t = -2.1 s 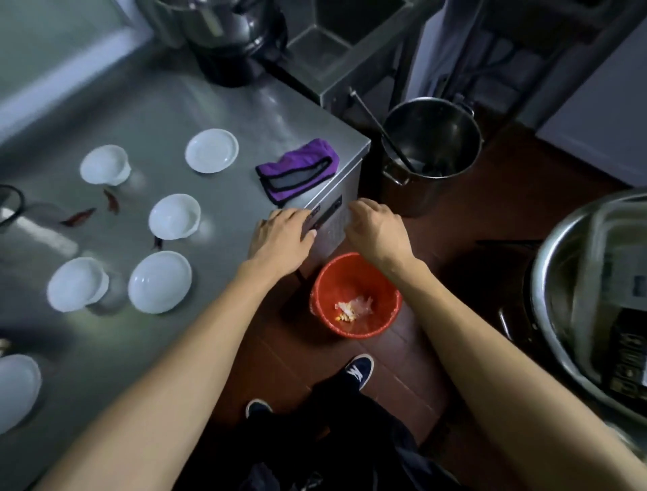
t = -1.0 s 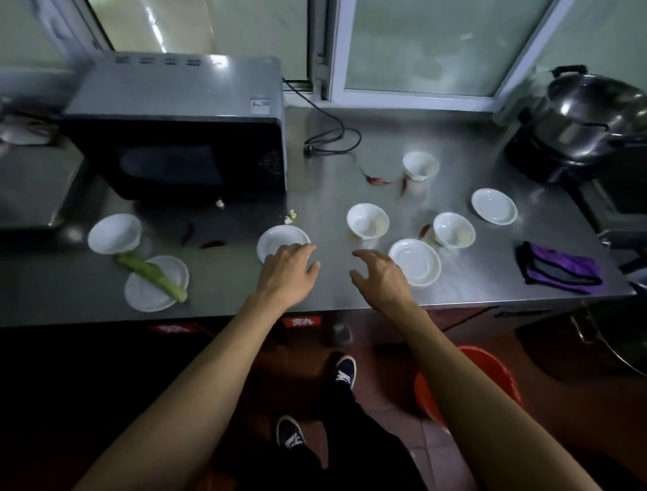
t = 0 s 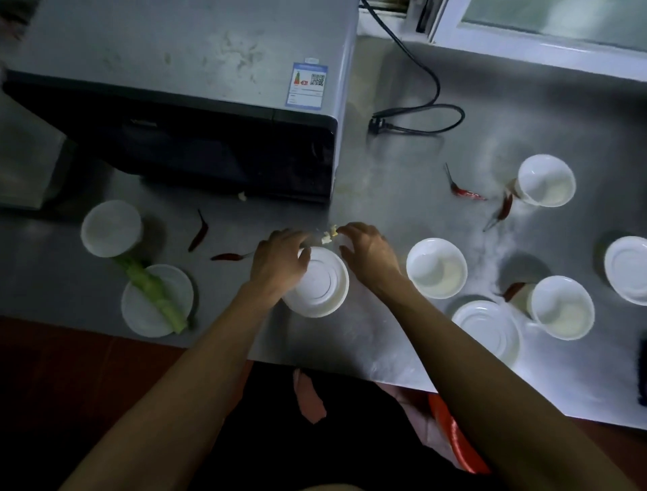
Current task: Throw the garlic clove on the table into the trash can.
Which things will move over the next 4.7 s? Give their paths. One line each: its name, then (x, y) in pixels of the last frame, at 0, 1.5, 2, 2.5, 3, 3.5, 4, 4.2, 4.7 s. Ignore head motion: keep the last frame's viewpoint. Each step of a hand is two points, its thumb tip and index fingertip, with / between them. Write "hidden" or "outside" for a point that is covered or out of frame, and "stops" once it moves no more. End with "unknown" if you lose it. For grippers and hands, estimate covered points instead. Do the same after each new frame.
pale garlic clove pieces: (330, 235) (291, 247) (327, 266) (368, 288) (413, 313) outside outside outside outside
small white garlic clove: (243, 196) (239, 195) hidden hidden hidden (526, 448) (566, 480) outside outside
left hand: (306, 249)/(308, 243) (237, 216)/(240, 197) (237, 220)/(241, 200) (259, 225)/(269, 207) (361, 281)/(365, 286) (527, 452)/(532, 455) outside outside outside
right hand: (344, 248)/(339, 231) (287, 239)/(280, 239) (277, 238)/(271, 236) (302, 240)/(298, 232) (411, 317)/(411, 306) outside outside outside outside

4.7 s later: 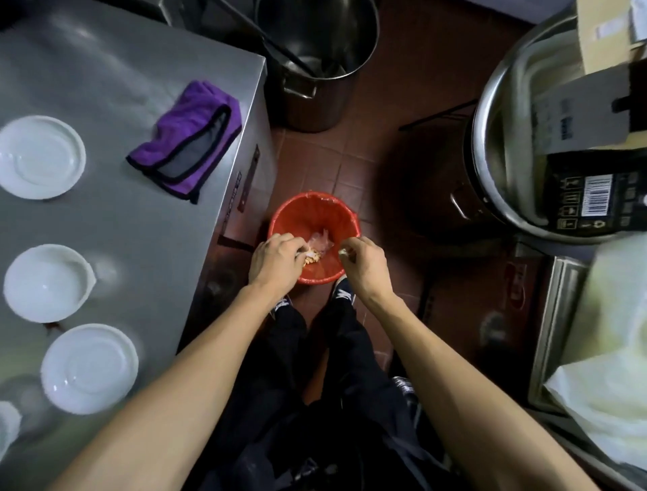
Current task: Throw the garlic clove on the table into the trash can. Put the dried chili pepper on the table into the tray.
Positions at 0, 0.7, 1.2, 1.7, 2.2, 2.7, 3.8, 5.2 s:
small white garlic clove: (300, 254) (315, 233) hidden hidden hidden hidden hidden hidden
left hand: (302, 254)/(304, 251) (315, 237)/(315, 231) (323, 235)/(314, 222) (266, 254)/(249, 237) (159, 387)/(139, 368) outside outside outside
right hand: (345, 256)/(340, 248) (355, 243)/(347, 236) (358, 235)/(351, 225) (308, 234)/(294, 222) (205, 346)/(187, 330) outside outside outside

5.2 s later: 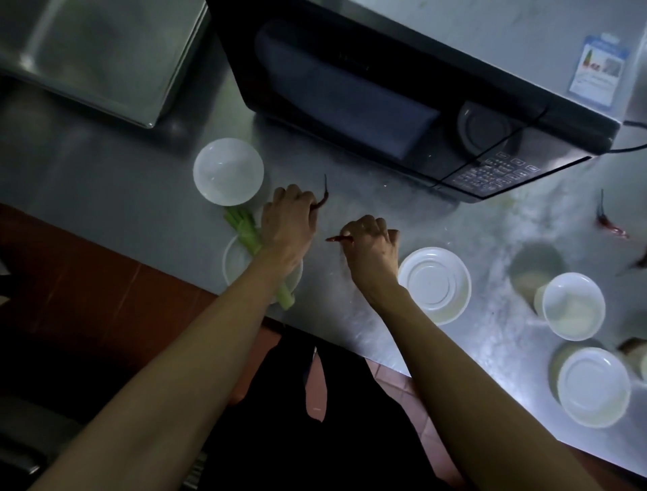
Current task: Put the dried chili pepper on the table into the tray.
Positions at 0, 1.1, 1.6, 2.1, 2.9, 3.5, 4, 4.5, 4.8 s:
curved dried red chili: (320, 201) (170, 207) outside outside outside outside outside hidden hidden
dried red chili: (341, 239) (229, 204) (57, 190) (61, 113) outside outside outside hidden hidden
left hand: (313, 205)/(309, 200) (170, 218)/(168, 217) outside (0, 142)/(2, 136) outside outside outside outside outside
right hand: (347, 244)/(347, 233) (242, 211)/(234, 209) (69, 195)/(67, 191) (65, 117)/(66, 116) outside outside outside outside outside

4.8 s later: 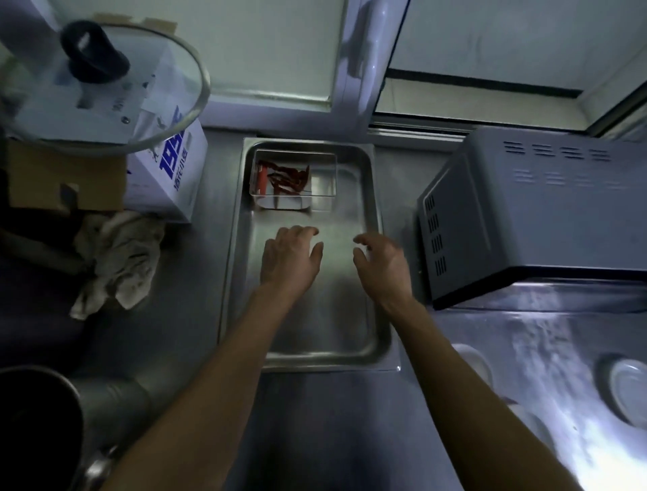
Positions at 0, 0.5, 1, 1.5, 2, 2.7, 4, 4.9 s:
left hand: (320, 243)/(313, 229) (416, 352)/(411, 330) outside outside outside outside outside outside
right hand: (358, 250)/(355, 238) (469, 369)/(465, 348) outside outside outside outside outside outside

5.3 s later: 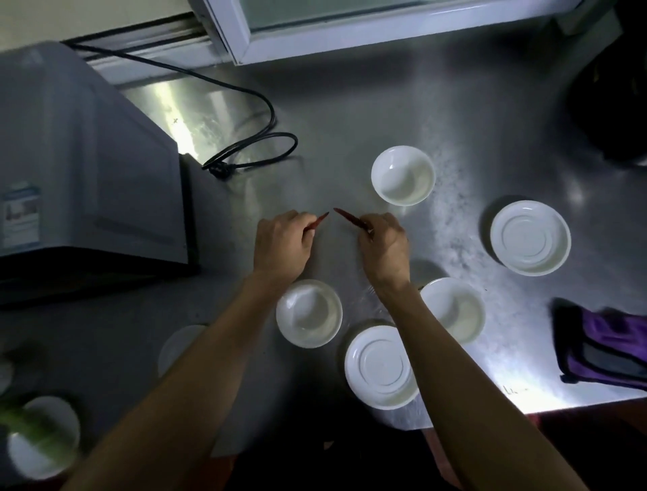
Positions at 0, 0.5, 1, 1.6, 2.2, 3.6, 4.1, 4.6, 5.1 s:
long-stemmed dried red chili: (316, 222) (253, 245) (104, 349) outside outside outside outside outside hidden
slender dried red chili: (352, 219) (290, 226) (149, 331) outside outside outside outside outside hidden
left hand: (309, 231)/(310, 225) (243, 257)/(249, 255) (83, 379)/(82, 363) outside outside outside outside outside outside
right hand: (370, 232)/(364, 219) (309, 235)/(303, 225) (154, 338)/(137, 333) outside outside outside outside outside outside

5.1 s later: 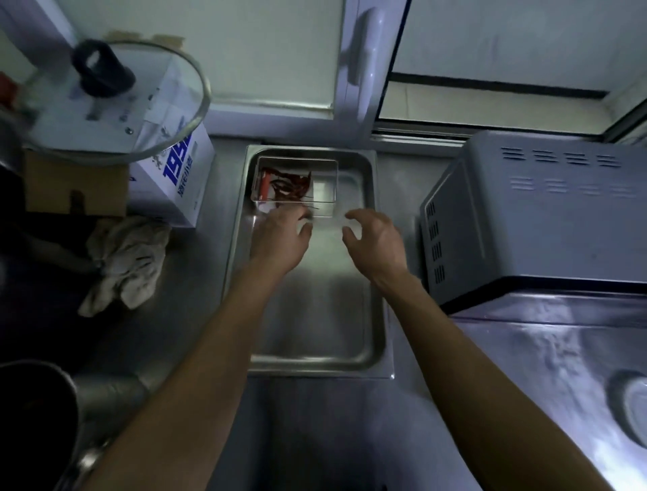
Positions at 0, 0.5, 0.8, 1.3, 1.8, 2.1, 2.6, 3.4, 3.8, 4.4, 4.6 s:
left hand: (310, 222)/(309, 211) (398, 343)/(391, 314) (535, 473)/(525, 426) outside outside outside outside outside outside outside outside
right hand: (347, 227)/(347, 214) (451, 361)/(447, 334) outside/(588, 463) outside outside outside outside outside outside outside outside

